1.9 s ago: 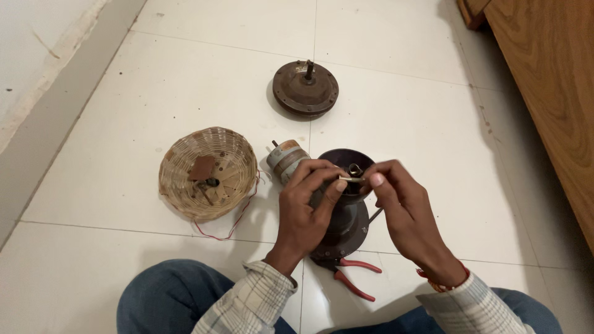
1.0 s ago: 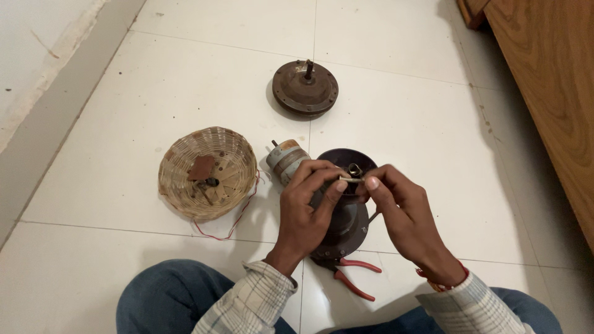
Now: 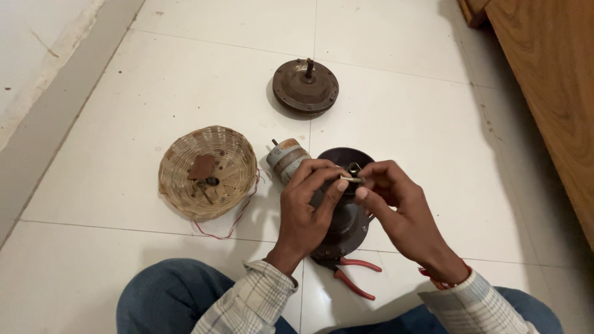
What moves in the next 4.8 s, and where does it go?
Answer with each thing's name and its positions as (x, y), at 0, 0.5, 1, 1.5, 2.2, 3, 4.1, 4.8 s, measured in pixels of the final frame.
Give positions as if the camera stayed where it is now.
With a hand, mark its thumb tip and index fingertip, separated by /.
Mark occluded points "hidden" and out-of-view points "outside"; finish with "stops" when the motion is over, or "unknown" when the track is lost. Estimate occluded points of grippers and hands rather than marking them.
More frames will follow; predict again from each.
small metal bolt with nut: (352, 179) (351, 180) (353, 179) (348, 175) (345, 176) stops
left hand: (344, 181)/(344, 173) (344, 182)/(345, 174) (345, 181)/(345, 174) (341, 177)/(341, 170) (337, 180)/(338, 172) (333, 180)/(335, 173) (332, 185)/(334, 178) (336, 184)/(336, 176)
right hand: (364, 192)/(363, 183) (366, 180)/(360, 187) (366, 176)/(360, 183) (362, 180)/(360, 176) (355, 188)/(357, 169) (350, 184)/(351, 175) (348, 183)/(345, 178) (349, 187)/(353, 168)

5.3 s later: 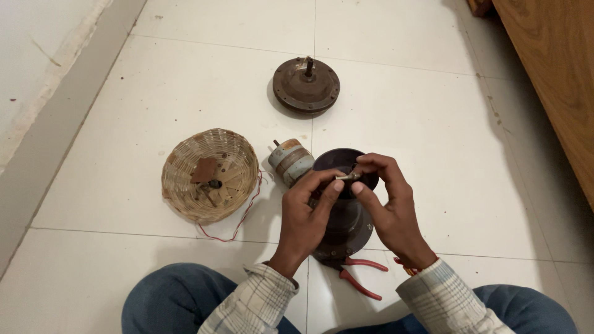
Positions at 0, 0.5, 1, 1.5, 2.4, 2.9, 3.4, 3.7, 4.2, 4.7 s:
right hand: (355, 186)/(360, 164) (357, 179)/(354, 178) (359, 181)/(358, 175) (355, 183)/(356, 176) (355, 187)/(357, 169) stops

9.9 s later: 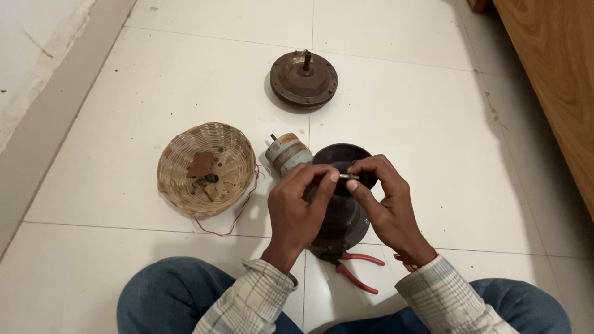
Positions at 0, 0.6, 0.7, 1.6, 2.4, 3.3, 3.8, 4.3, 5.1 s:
left hand: (334, 175)/(331, 172) (332, 178)/(329, 171) (308, 157)/(319, 156) (233, 149)/(290, 133) (233, 149)/(308, 133) (336, 176)/(333, 163) (340, 183)/(335, 162) (339, 186)/(330, 158) (338, 181)/(335, 158)

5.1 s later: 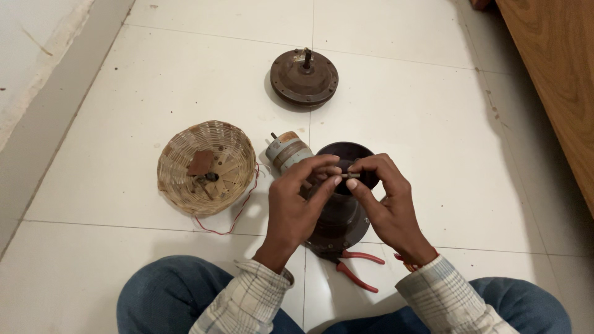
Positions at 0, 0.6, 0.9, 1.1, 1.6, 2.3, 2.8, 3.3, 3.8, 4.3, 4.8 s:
small metal bolt with nut: (350, 175) (349, 175) (350, 175) (351, 175) (349, 173) (350, 174) (348, 173) (352, 174) (348, 174) (367, 155) (397, 200)
left hand: (338, 180)/(335, 156) (339, 179)/(333, 161) (338, 176)/(333, 162) (338, 177)/(334, 165) (344, 183)/(338, 167) (338, 174)/(332, 172) (343, 186)/(335, 172) (340, 176)/(335, 170) (341, 179)/(335, 171) (333, 175)/(321, 160) (338, 175)/(317, 151)
right hand: (350, 182)/(353, 173) (351, 181)/(353, 172) (352, 183)/(351, 172) (352, 182)/(350, 174) (351, 179)/(349, 170) (350, 180)/(348, 171) (351, 180)/(349, 171) (352, 179)/(349, 170) (352, 179)/(349, 170) (376, 163)/(368, 157) (405, 202)/(402, 204)

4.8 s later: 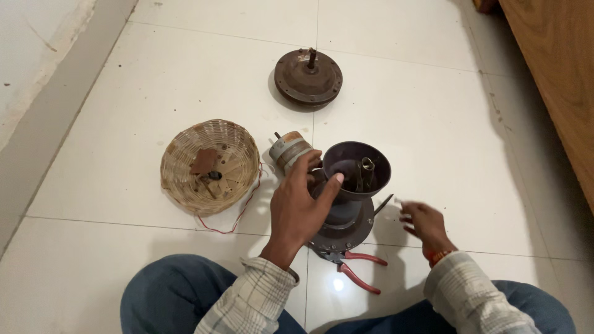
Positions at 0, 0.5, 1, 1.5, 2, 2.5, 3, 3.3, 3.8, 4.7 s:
left hand: (341, 175)/(320, 151) (336, 177)/(332, 162) (341, 179)/(339, 169) (339, 181)/(336, 170) (348, 181)/(344, 173) (346, 178)/(341, 172) stops
right hand: (406, 204)/(403, 206) (410, 162)/(405, 154) (367, 178)/(363, 171) (362, 180)/(359, 170) (376, 172)/(365, 168) (371, 172)/(363, 166) (370, 171)/(360, 168) (369, 173)/(361, 167) stops

